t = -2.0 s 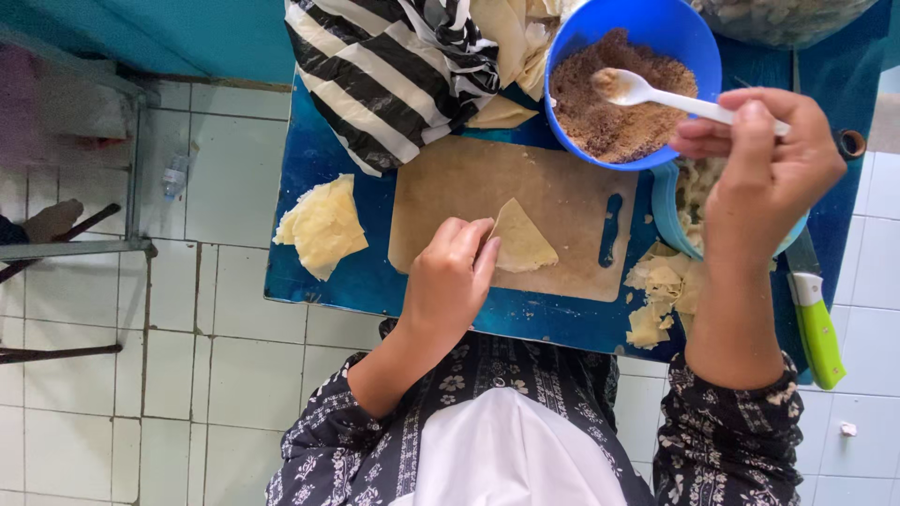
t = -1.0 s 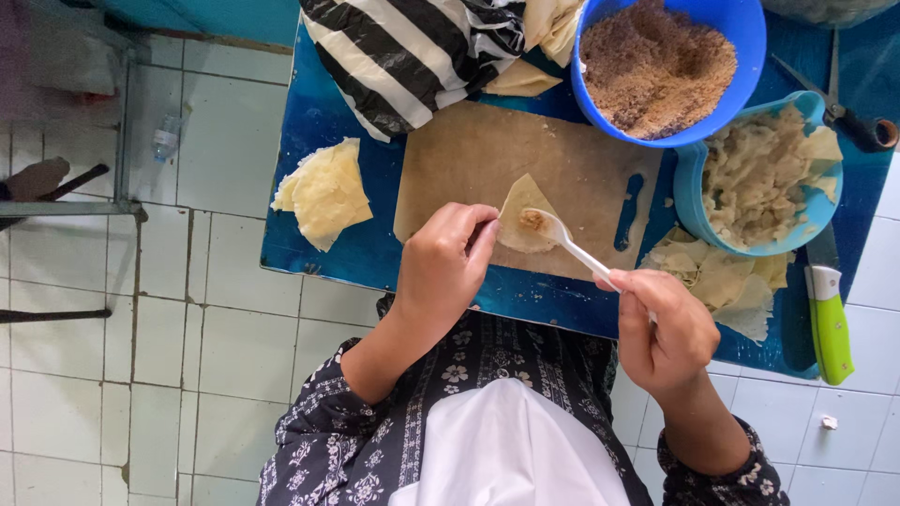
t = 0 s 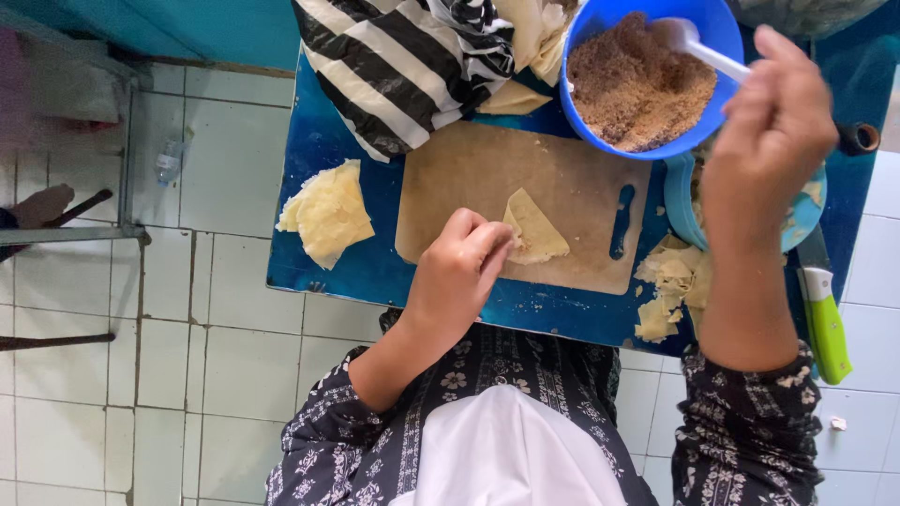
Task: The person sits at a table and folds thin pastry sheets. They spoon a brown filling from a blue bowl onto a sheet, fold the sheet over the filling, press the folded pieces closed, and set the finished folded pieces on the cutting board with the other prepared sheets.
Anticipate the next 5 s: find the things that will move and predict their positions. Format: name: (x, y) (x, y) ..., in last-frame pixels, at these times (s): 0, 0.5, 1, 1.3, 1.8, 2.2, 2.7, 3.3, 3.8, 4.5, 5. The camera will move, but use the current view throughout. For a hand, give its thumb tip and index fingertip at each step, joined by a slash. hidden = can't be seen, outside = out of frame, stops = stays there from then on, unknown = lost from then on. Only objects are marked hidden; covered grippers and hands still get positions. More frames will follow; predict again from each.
white plastic spoon: (707, 55) (673, 92) stops
pastry sheet with brown filling: (532, 232) (523, 225) (518, 220) (518, 221) (522, 217) (530, 218) (520, 207) (521, 208) (521, 207) (522, 200) (516, 192)
left hand: (509, 245)/(507, 236) (506, 235)/(502, 222) (502, 238)/(500, 210) (498, 249)/(506, 229) (496, 258)/(509, 231) (515, 232)/(505, 221) (496, 241)/(512, 219) (510, 219)/(493, 212) (500, 231)/(515, 204) (503, 243)/(523, 191) (499, 224)/(526, 170)
right hand: (766, 78)/(782, 46) (548, 246)/(562, 237) (530, 233)/(546, 210) (533, 239)/(536, 227) (536, 240)/(540, 231) (531, 240)/(537, 231) (527, 239)/(529, 225) (531, 234)/(534, 217) (534, 228)/(539, 211) (530, 224)/(528, 194) (530, 221)/(531, 186)

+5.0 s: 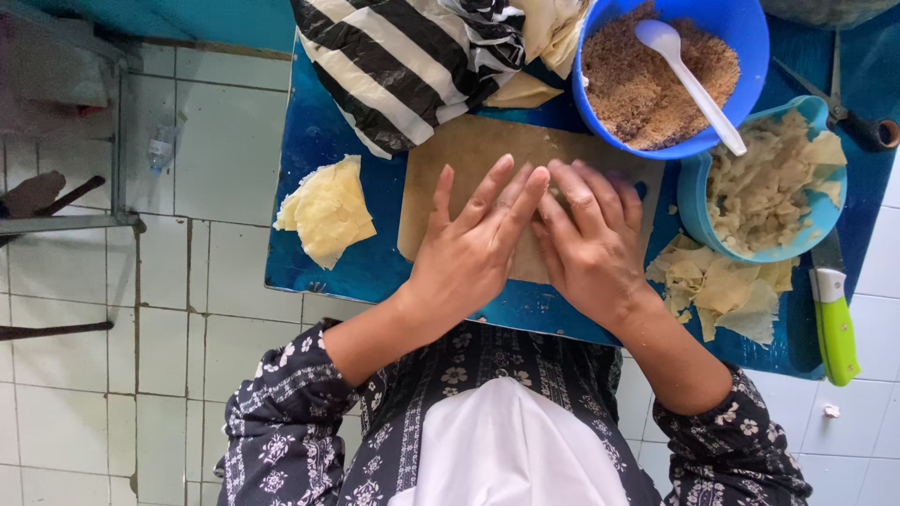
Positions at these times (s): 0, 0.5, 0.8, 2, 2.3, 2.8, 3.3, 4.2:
pastry sheet with brown filling: (524, 192) (518, 185) (512, 219) hidden hidden hidden hidden hidden
bunch of thin pastry sheets: hidden hidden hidden hidden hidden outside (518, 109) (465, 262)
left hand: (507, 227)/(537, 172) (464, 198)/(438, 121) (449, 193)/(399, 125) (488, 230)/(489, 183) (495, 225)/(501, 182) (492, 230)/(498, 187) (438, 176)/(494, 123) (475, 255)/(486, 231)
right hand: (539, 223)/(542, 187) (532, 198)/(532, 183) (531, 218)/(535, 209) outside outside outside (577, 150)/(580, 122) (529, 262)/(536, 255)

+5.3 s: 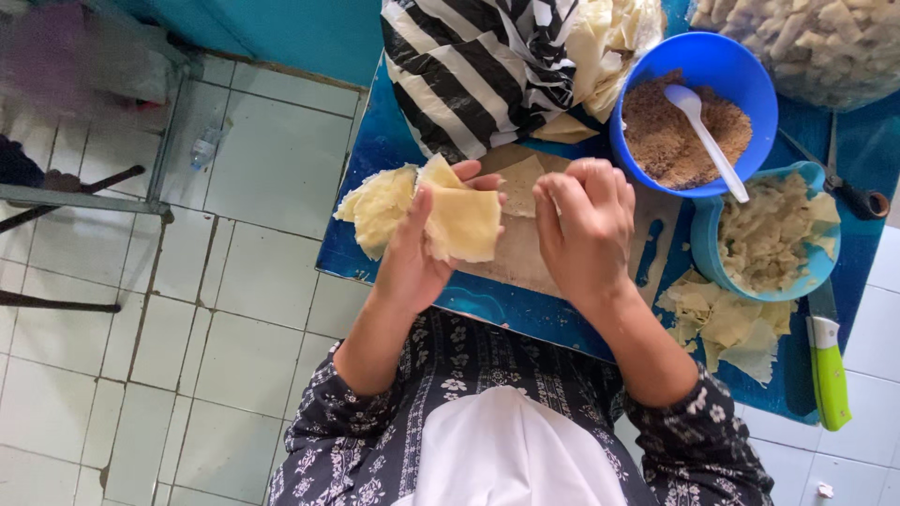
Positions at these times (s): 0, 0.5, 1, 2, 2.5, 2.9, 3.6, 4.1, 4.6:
bunch of thin pastry sheets: (458, 216) (481, 223) (482, 215) (469, 237) (486, 213) (447, 207) (470, 225) (464, 234) (515, 247)
thin pastry sheet: hidden hidden (522, 255) (515, 230) (514, 207) (510, 199) (517, 190) stops
left hand: (425, 186)/(471, 165) (465, 214)/(499, 166) (503, 239)/(499, 170) (492, 225)/(497, 210) (490, 219)/(482, 200) (452, 191)/(468, 173) (468, 221)/(481, 174) (474, 228)/(483, 211) (529, 247)/(534, 235)
right hand: (531, 201)/(539, 193) (500, 252)/(510, 234) (501, 257)/(508, 240) (543, 236)/(537, 215) (530, 198)/(535, 193) (532, 193)/(534, 186) (521, 228)/(517, 228) (519, 242)/(518, 220) (603, 291)/(602, 247)

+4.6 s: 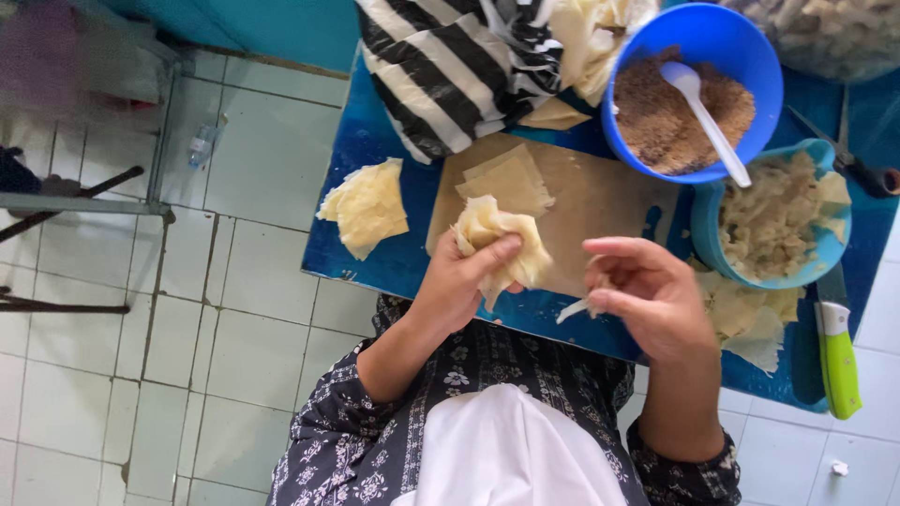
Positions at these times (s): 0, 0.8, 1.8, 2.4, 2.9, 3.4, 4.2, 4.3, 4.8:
bunch of thin pastry sheets: (501, 243) (526, 259) (462, 216) (390, 219) (435, 237) (493, 243) (452, 222) (456, 230) (458, 238)
torn pastry piece: hidden (609, 259) (647, 257) stops
thin pastry sheet: hidden (553, 270) (494, 214) (495, 186) (495, 186) (495, 186) (495, 186) hidden hidden
thin pastry sheet: hidden hidden hidden (457, 264) (505, 227) (524, 239) (500, 217) (501, 207) (501, 207)
left hand: (515, 244)/(520, 230) (537, 283)/(558, 250) (476, 218)/(464, 200) (427, 226)/(432, 204) (447, 233)/(437, 204) (479, 253)/(480, 220) (453, 229)/(446, 211) (452, 237)/(446, 218) (451, 247)/(449, 222)
right hand: (594, 287)/(592, 241) (650, 254)/(659, 242) (501, 209)/(511, 209) (474, 235)/(473, 213) (524, 235)/(527, 229) (528, 233)/(538, 234) (496, 202)/(499, 186) (502, 190)/(502, 180) (496, 179)/(501, 170)

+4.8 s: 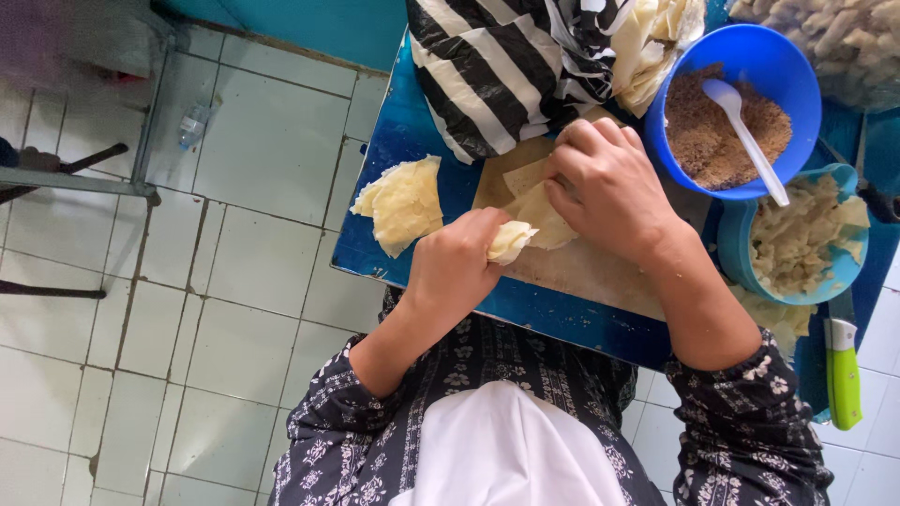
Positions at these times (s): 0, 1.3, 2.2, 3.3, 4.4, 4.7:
bunch of thin pastry sheets: (510, 242) (495, 248) (465, 273) (478, 389) (505, 290) (451, 313)
thin pastry sheet: hidden (548, 258) (537, 244) (547, 311) (547, 311) hidden
thin pastry sheet: hidden hidden hidden (590, 398) (533, 275) (521, 277)
left hand: (501, 250)/(504, 225) (532, 262)/(526, 221) (441, 255)/(482, 212) (499, 386)/(509, 370) (520, 295)/(503, 276) (463, 306)/(479, 269)
right hand: (553, 185)/(558, 176) (568, 266)/(573, 251) (562, 233)/(563, 226) (605, 426)/(601, 423) (558, 284)/(564, 285) (553, 284)/(561, 286)

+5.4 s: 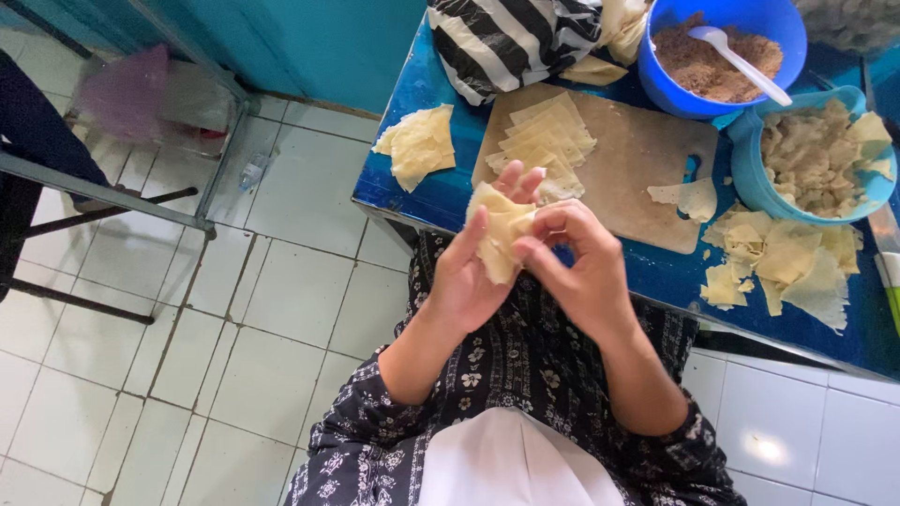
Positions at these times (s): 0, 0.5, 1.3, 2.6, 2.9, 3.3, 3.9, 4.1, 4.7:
bunch of thin pastry sheets: (499, 229) (563, 237) (553, 264) (529, 256) (530, 268) (521, 258) (546, 254) (532, 251) (494, 236)
thin pale pastry sheet: hidden hidden (583, 268) (584, 251) (570, 262) (745, 236) (749, 211) stops
thin pastry sheet: hidden hidden hidden hidden hidden hidden (563, 242) (593, 247) (544, 248)
left hand: (480, 206)/(518, 165) (541, 203)/(588, 175) (547, 246)/(574, 202) (561, 264)/(559, 243) (562, 260)/(563, 245) (542, 244)/(559, 235) (532, 220)/(574, 191) (512, 225)/(556, 205) (526, 237)/(528, 221)
right hand: (527, 239)/(535, 225) (743, 210)/(758, 215) (612, 259)/(603, 255) (614, 258)/(608, 253) (606, 266)/(587, 228) (758, 249)/(789, 228) (573, 273)/(581, 254) (626, 244)/(622, 236) (573, 238)/(570, 211)

